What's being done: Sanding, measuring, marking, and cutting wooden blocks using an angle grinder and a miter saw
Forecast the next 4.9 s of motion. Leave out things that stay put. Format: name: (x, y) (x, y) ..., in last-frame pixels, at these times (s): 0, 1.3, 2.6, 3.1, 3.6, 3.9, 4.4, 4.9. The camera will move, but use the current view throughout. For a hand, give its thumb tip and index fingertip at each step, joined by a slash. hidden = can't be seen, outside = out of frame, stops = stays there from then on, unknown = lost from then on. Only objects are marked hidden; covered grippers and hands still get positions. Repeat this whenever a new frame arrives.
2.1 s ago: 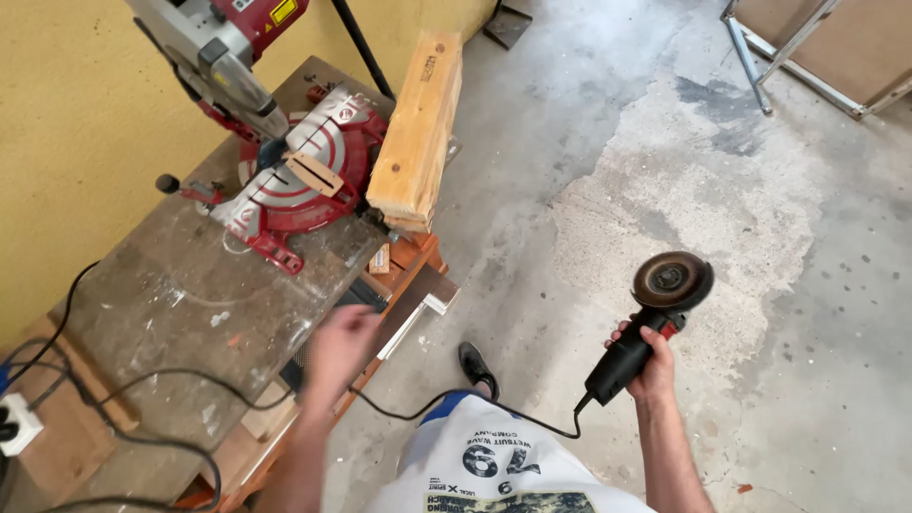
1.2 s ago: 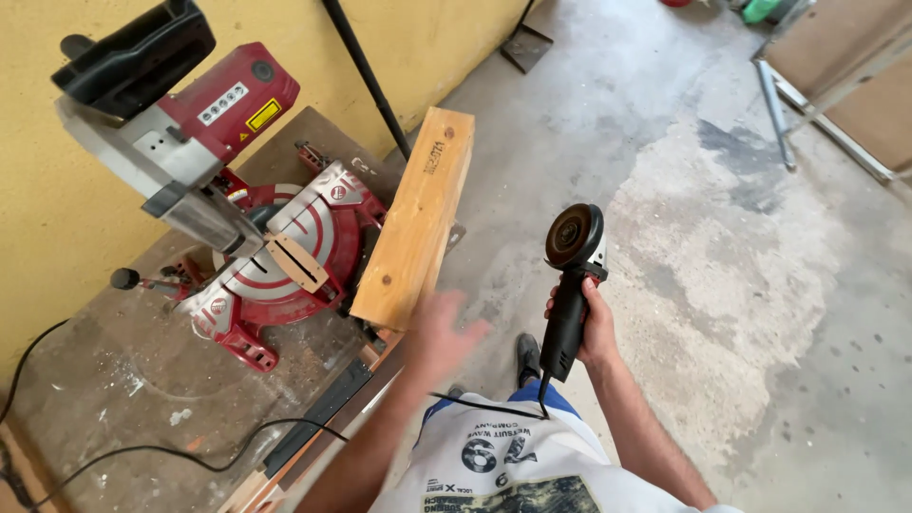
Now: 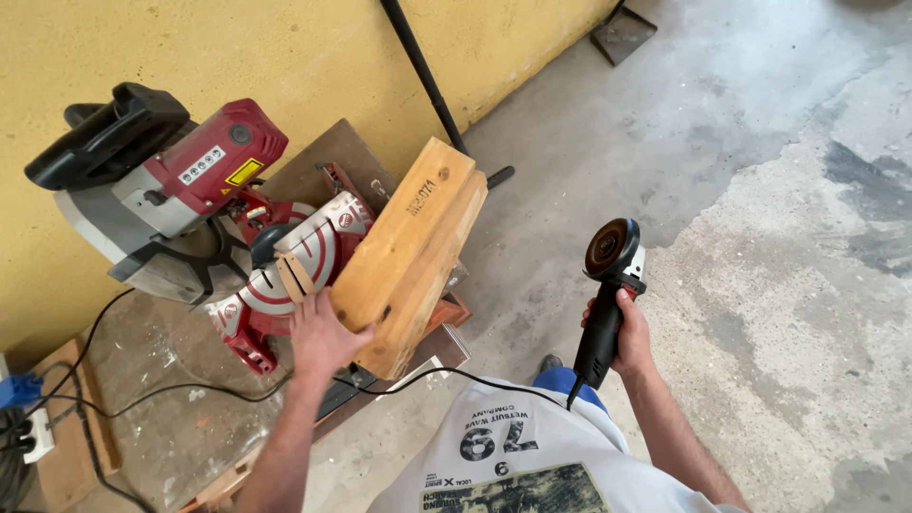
black corded angle grinder: (607, 301) (564, 304) (505, 224) (451, 277) (477, 234) (488, 209) (425, 316) (497, 207)
stamped pine plank: (403, 239) (421, 254) (411, 258) stops
left hand: (374, 325)/(326, 288) (367, 345)/(341, 322) (362, 349)/(341, 324) (362, 348)/(340, 324) (366, 348)/(343, 323) stops
right hand: (620, 287)/(593, 300) (540, 307)/(569, 298) (491, 247)/(524, 223) (447, 313)/(472, 283) (470, 266)/(497, 239) (481, 240)/(510, 212) (432, 350)/(449, 311) (490, 239)/(519, 211)

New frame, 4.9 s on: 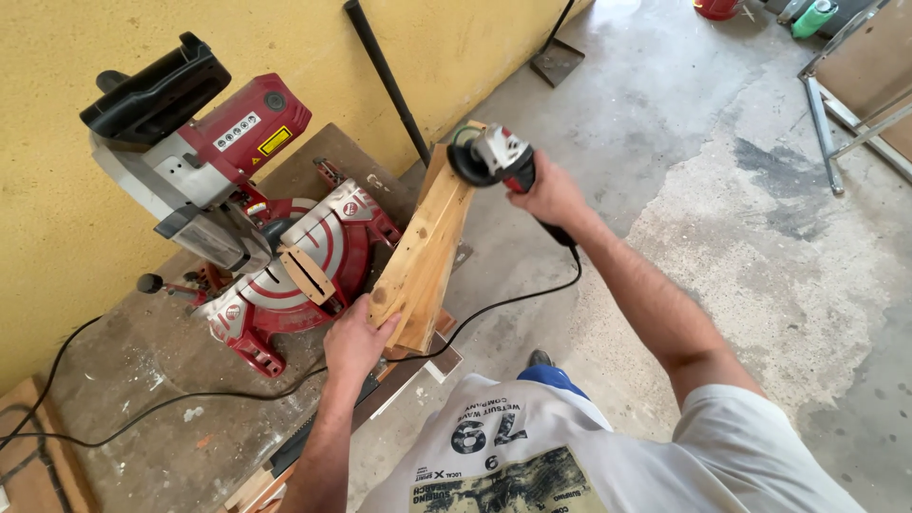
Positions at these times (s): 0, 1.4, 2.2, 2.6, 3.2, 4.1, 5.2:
black corded angle grinder: (510, 167) (547, 276) (554, 239) (489, 250) (519, 171) (495, 219) (501, 264)
left hand: (402, 319)/(369, 301) (404, 320)/(379, 290) (399, 331)/(378, 299) (412, 327)/(391, 296) (408, 331)/(387, 294) (409, 335)/(387, 296) (400, 321)/(374, 304)
right hand: (507, 197)/(530, 169) (529, 269)/(538, 270) (539, 266)/(558, 239) (499, 286)/(506, 241) (521, 202)/(535, 168) (501, 252)/(510, 214) (498, 297)/(510, 262)

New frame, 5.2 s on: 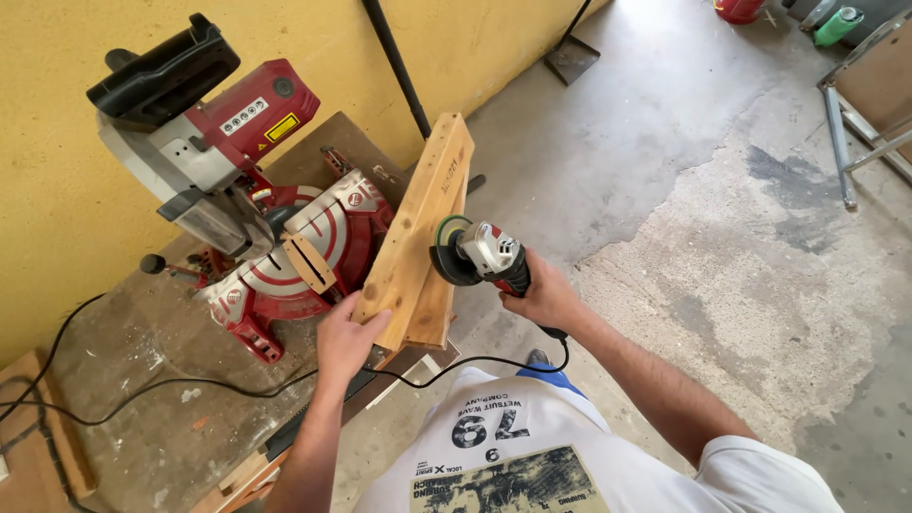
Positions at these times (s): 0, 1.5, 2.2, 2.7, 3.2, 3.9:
black corded angle grinder: (502, 265) (507, 271) (461, 282) (459, 280) (503, 187) (484, 313)
stamped pine plank: (416, 228) (423, 236) (426, 236) (425, 235) (422, 239) (445, 256)
left hand: (398, 316)/(373, 298) (401, 350)/(368, 331) (402, 343)/(381, 336) (402, 344)/(382, 332) (403, 346)/(381, 333) (375, 335)/(371, 320)
right hand: (497, 297)/(511, 263) (496, 300)/(517, 268) (461, 316)/(476, 280) (459, 314)/(474, 277) (496, 218)/(507, 187) (487, 352)/(502, 309)

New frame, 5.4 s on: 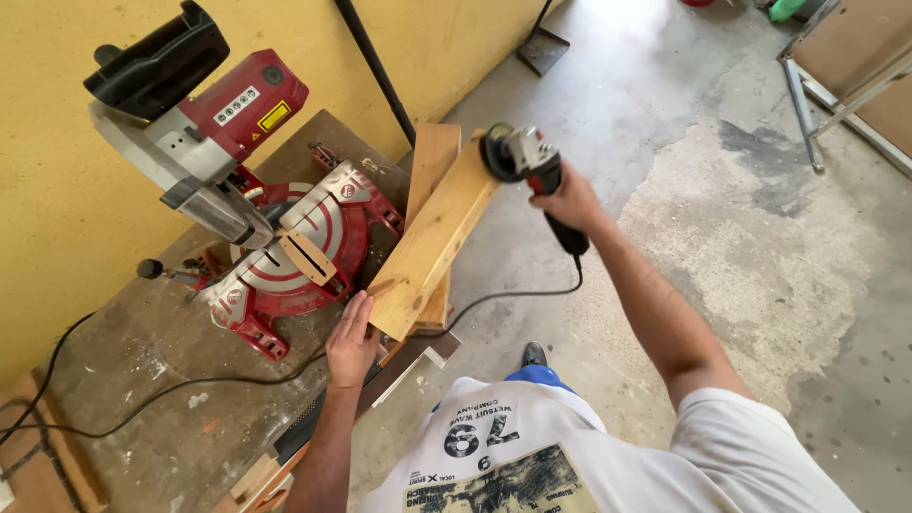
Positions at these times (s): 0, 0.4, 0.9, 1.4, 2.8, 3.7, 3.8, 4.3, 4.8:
black corded angle grinder: (537, 172) (573, 211) (523, 255) (469, 307) (482, 165) (476, 320) (501, 312) (543, 290) (496, 283)
stamped pine plank: (436, 235) (398, 209) (413, 222) stops
left hand: (374, 318)/(371, 298) (381, 314)/(364, 302) (389, 318)/(401, 341) (376, 310)/(368, 300) (373, 315)/(369, 307) (382, 315)/(354, 297) (430, 340)/(364, 293) (398, 325)/(381, 307) (416, 332)/(380, 323)
right hand: (524, 203)/(540, 172) (551, 235)/(568, 213) (514, 283)/(526, 251) (480, 341)/(481, 300) (484, 194)/(491, 166) (475, 352)/(485, 317) (491, 342)/(501, 313) (527, 317)/(544, 292) (491, 319)/(502, 285)

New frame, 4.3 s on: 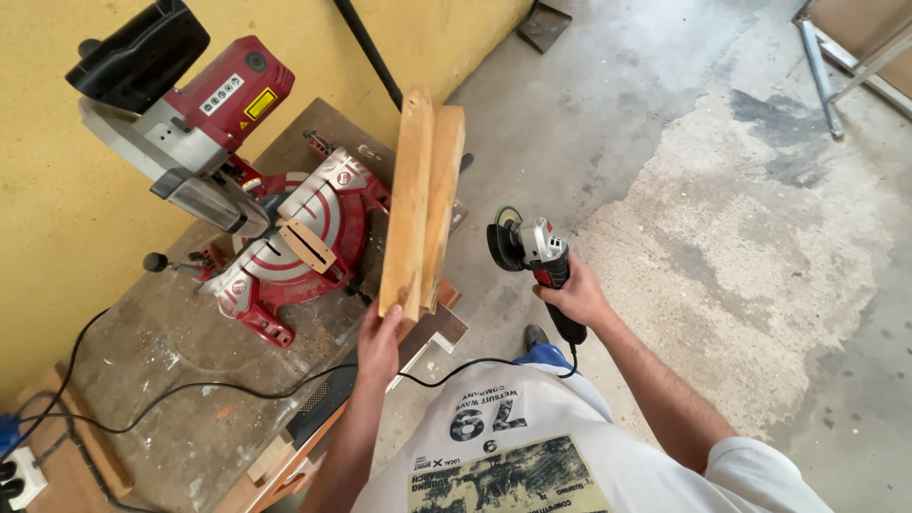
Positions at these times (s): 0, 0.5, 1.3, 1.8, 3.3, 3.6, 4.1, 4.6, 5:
black corded angle grinder: (547, 265) (496, 257) (461, 193) (475, 107) (547, 267) (537, 245) (266, 493) outside outside
stamped pine plank: (408, 205) (410, 206) (413, 211) (414, 214) (409, 203) (429, 204) stops
left hand: (402, 304)/(385, 287) (421, 311)/(386, 304) (421, 321)/(386, 313) (424, 320)/(387, 314) (427, 313)/(388, 302) (437, 330)/(410, 329) (351, 441)/(322, 453) outside outside
right hand: (531, 293)/(548, 267) (494, 295)/(505, 260) (462, 231)/(468, 196) (473, 145)/(478, 112) (525, 272)/(537, 262) (513, 266)/(530, 245) (338, 465)/(312, 428) (462, 401)/(467, 401) (523, 404)/(538, 402)

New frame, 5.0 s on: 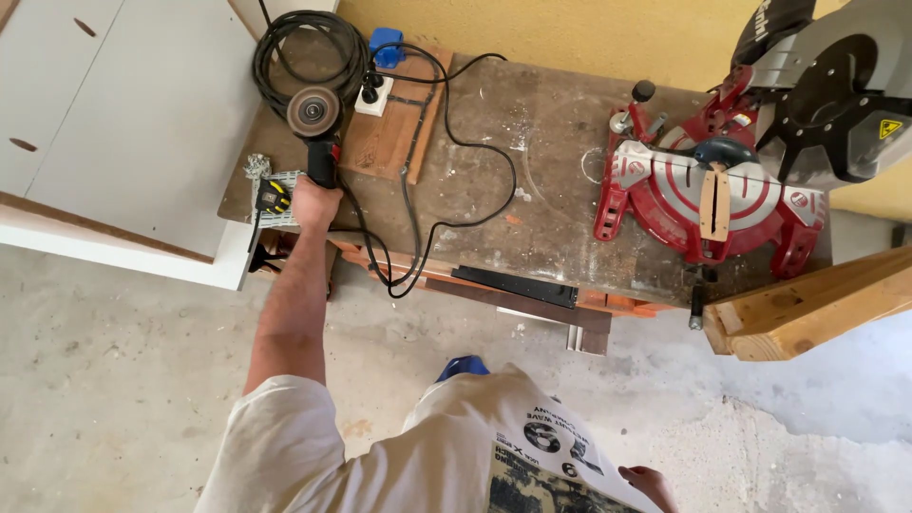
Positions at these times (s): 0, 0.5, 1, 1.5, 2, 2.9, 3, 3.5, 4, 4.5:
black corded angle grinder: (321, 148) (324, 143) (328, 143) (322, 140) (318, 150) (343, 150) stops
stamped pine plank: (844, 305) (844, 305) (844, 305) (844, 305) (844, 305) (890, 306) (884, 306) (775, 271) (659, 218) (657, 204)
left hand: (338, 192)/(316, 187) (338, 183)/(310, 177) (341, 178)/(310, 174) (340, 179)/(312, 177) (335, 182)/(299, 176) (392, 199)/(369, 190) (468, 230)/(451, 211) (678, 320)/(657, 278) (567, 207)/(560, 206) (570, 178)/(557, 188)
right hand: (618, 465)/(622, 477) (607, 454)/(604, 465) (607, 450)/(603, 459) (605, 441)/(612, 459) (653, 434)/(651, 439) (911, 320)/(908, 280) (905, 320)/(901, 281) (810, 288)/(817, 245) (691, 206)/(689, 185) (787, 218)/(782, 227)

